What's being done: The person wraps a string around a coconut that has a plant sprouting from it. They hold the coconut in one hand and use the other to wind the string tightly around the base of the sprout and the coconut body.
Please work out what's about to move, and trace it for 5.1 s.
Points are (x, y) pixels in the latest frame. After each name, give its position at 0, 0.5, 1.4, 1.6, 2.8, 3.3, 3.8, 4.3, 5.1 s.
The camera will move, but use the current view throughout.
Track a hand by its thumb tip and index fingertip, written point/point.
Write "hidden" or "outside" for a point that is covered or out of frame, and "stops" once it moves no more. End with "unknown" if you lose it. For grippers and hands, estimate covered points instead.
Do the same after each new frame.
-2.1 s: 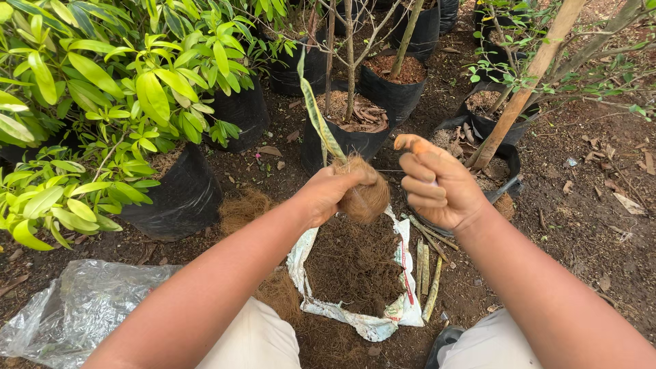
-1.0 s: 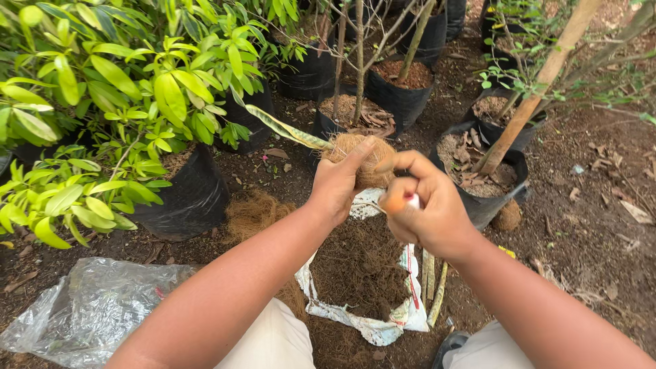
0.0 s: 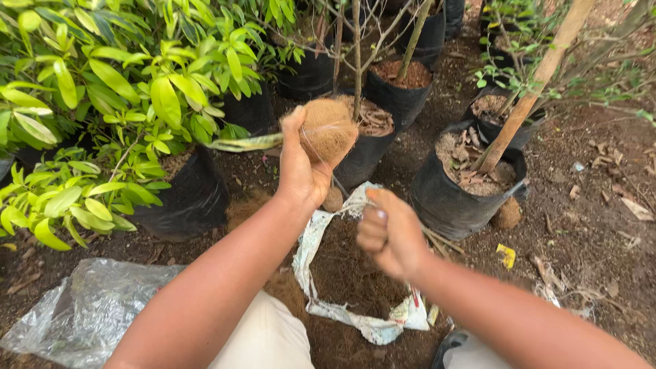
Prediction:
brown coconut fiber ball with a striped leaf: (325, 131) (367, 193) (360, 198) (363, 196) (360, 160) (334, 140) (348, 141) (381, 184) (365, 197)
spool of white thread: (380, 217) (397, 199) (432, 161) (435, 157) (350, 239) (394, 196) hidden hidden (415, 188)
left hand: (295, 108)/(324, 106) (366, 163)/(375, 165) (371, 210)/(369, 190) (371, 206)/(366, 181) (372, 159)/(368, 148) (331, 129)/(339, 135) (341, 132)/(346, 126) (375, 169)/(386, 165) (373, 209)/(372, 186)
right hand: (373, 191)/(386, 211) (386, 169)/(381, 170) (409, 168)/(408, 171) (414, 167)/(409, 166) (343, 245)/(335, 226) (375, 196)/(375, 191) (372, 190)/(371, 191) (383, 176)/(375, 171) (402, 169)/(397, 167)

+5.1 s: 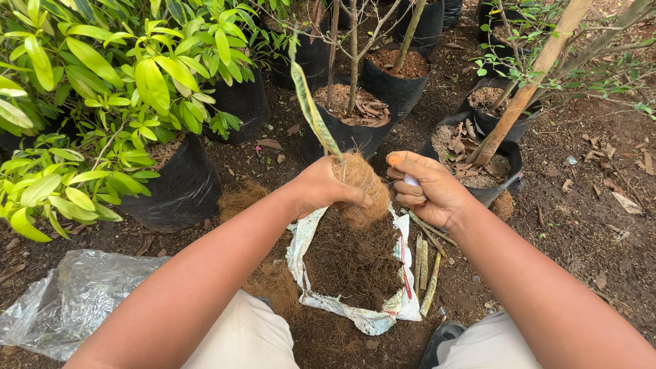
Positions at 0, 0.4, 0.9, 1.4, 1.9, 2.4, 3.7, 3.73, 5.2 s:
brown coconut fiber ball with a striped leaf: (361, 190) (354, 187) (348, 173) (360, 168) (367, 165) (364, 175) (367, 231) (367, 232) (386, 210)
spool of white thread: (411, 181) (398, 194) (380, 211) (359, 231) (356, 234) (353, 237) (415, 201) (413, 203) (403, 180)
left hand: (368, 203)/(368, 179) (366, 199)/(362, 177) (362, 175)/(350, 164) (375, 161)/(363, 173) (371, 155)/(375, 152) (378, 163)/(370, 152) (387, 215)/(380, 217) (385, 216)/(380, 217) (387, 184)/(408, 186)
right hand: (399, 161)/(393, 160) (406, 163)/(394, 160) (421, 154)/(412, 152) (338, 242)/(342, 228) (343, 234)/(340, 191) (336, 254)/(340, 237) (392, 216)/(392, 215) (393, 216)/(392, 216) (388, 180)/(382, 179)

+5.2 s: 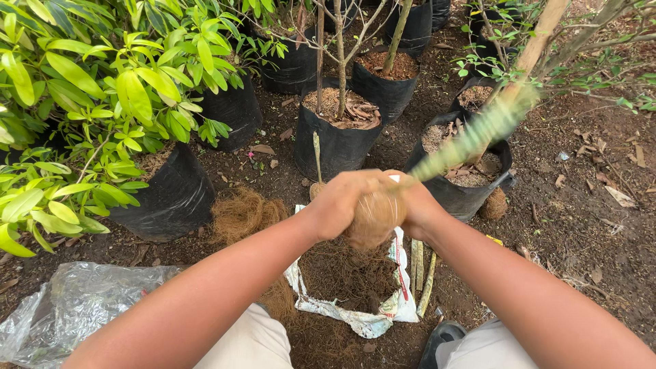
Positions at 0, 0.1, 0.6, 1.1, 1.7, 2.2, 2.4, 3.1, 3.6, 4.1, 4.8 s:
brown coconut fiber ball with a striped leaf: (375, 211) (369, 196) (353, 164) (338, 155) (349, 174) (355, 199) (352, 202) (341, 227) (360, 232) (367, 198) (354, 157)
spool of white thread: (394, 179) (401, 173) (396, 177) (380, 219) (380, 218) (395, 193) (408, 177) (408, 197) (406, 181) (398, 173) (412, 162)
left hand: (375, 185)/(396, 186) (354, 155)/(381, 164) (357, 154)/(361, 138) (335, 137)/(342, 135) (365, 190)/(351, 155) (354, 167)/(358, 171) (352, 172)/(353, 185) (359, 224)/(357, 221) (372, 221)/(380, 208) (361, 159)/(382, 172) (353, 145)/(356, 142)
right hand: (378, 180)/(373, 179) (387, 171)/(381, 169) (394, 160)/(391, 164) (358, 238)/(377, 240) (357, 225)/(358, 216) (369, 189)/(373, 175) (383, 171)/(388, 163) (386, 206)/(387, 195) (387, 185)/(387, 176) (381, 169)/(379, 172) (399, 156)/(390, 152)

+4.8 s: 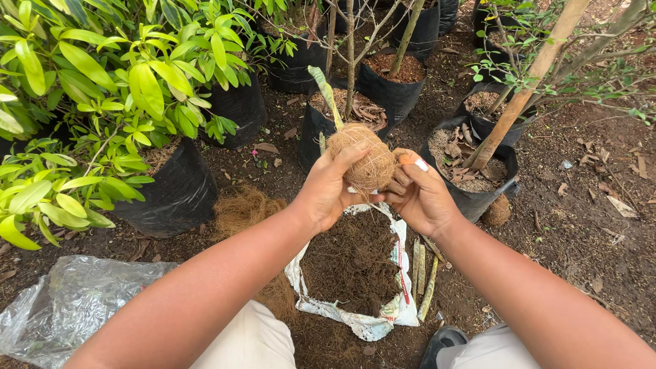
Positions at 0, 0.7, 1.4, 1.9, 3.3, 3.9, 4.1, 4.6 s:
brown coconut fiber ball with a striped leaf: (362, 159) (341, 161) (363, 179) (360, 204) (361, 241) (377, 204) (376, 186) (358, 160)
spool of white thread: (419, 166) (397, 200) (400, 201) (402, 204) (429, 188) (414, 190) (409, 190) (399, 191)
left hand: (362, 147)/(364, 144) (361, 153)/(338, 133) (373, 202)/(371, 160) (369, 186)/(374, 188) (384, 244)/(382, 234) (384, 170)/(388, 171) (376, 161)/(389, 159) (366, 149)/(362, 132)
right hand: (406, 160)/(397, 155) (376, 203)/(371, 213) (380, 204)/(375, 203) (378, 202)/(377, 187) (405, 190)/(396, 193) (383, 167)/(378, 166) (384, 170)/(374, 169) (401, 163)/(395, 168)

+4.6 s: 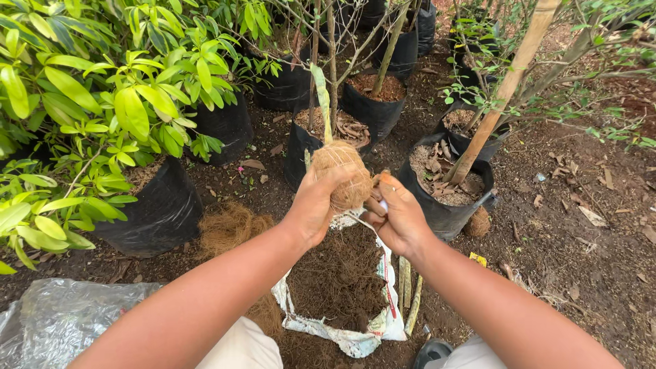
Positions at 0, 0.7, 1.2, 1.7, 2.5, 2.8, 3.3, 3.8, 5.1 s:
brown coconut fiber ball with a striped leaf: (341, 176) (317, 167) (336, 177) (343, 196) (347, 237) (342, 250) (355, 251) (367, 220) (341, 191)
spool of white thread: (383, 205) (373, 207) (375, 220) (401, 207) (401, 210) (409, 217) hidden hidden (396, 210)
left hand: (349, 166)/(345, 149) (311, 147)/(326, 149) (355, 179)/(337, 153) (357, 202)/(351, 174) (363, 237)/(368, 223) (361, 255)/(361, 244) (370, 240)/(374, 233) (370, 188)/(386, 195) (342, 169)/(352, 168)
right hand: (384, 178)/(378, 182) (353, 208)/(359, 216) (353, 229)/(359, 216) (375, 213)/(373, 210) (375, 210)/(380, 205) (382, 221)/(382, 221) (391, 197)/(388, 200) (383, 181)/(383, 179) (388, 184)/(383, 181)

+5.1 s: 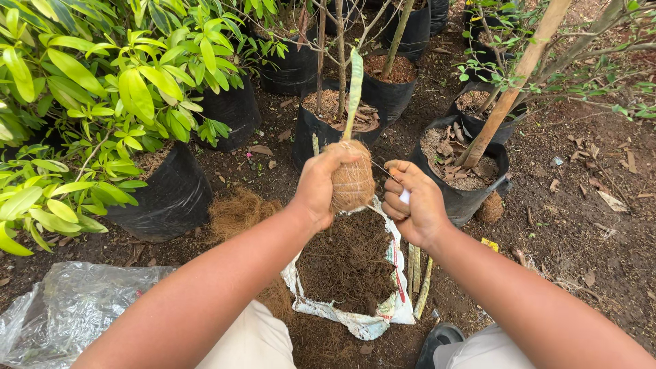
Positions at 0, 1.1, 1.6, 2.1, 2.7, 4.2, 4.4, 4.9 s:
brown coconut fiber ball with a striped leaf: (348, 176) (354, 161) (342, 156) (341, 155) (361, 174) (357, 228) (353, 232) (340, 235)
spool of white thread: (405, 197) (403, 187) (405, 195) (393, 234) (392, 241) (386, 219) (387, 218) (415, 198)
left hand: (350, 153)/(360, 153) (362, 143)/(346, 134) (351, 136)/(337, 131) (359, 167)/(332, 134) (372, 205)/(358, 144) (336, 258)/(365, 209) (324, 259)/(359, 216) (316, 256)/(357, 221)
right hand: (397, 169)/(392, 166) (404, 164)/(402, 160) (403, 161)/(389, 160) (371, 211)/(364, 221) (364, 251)/(365, 244) (363, 233)/(368, 239) (361, 229)/(368, 227) (384, 204)/(384, 209)

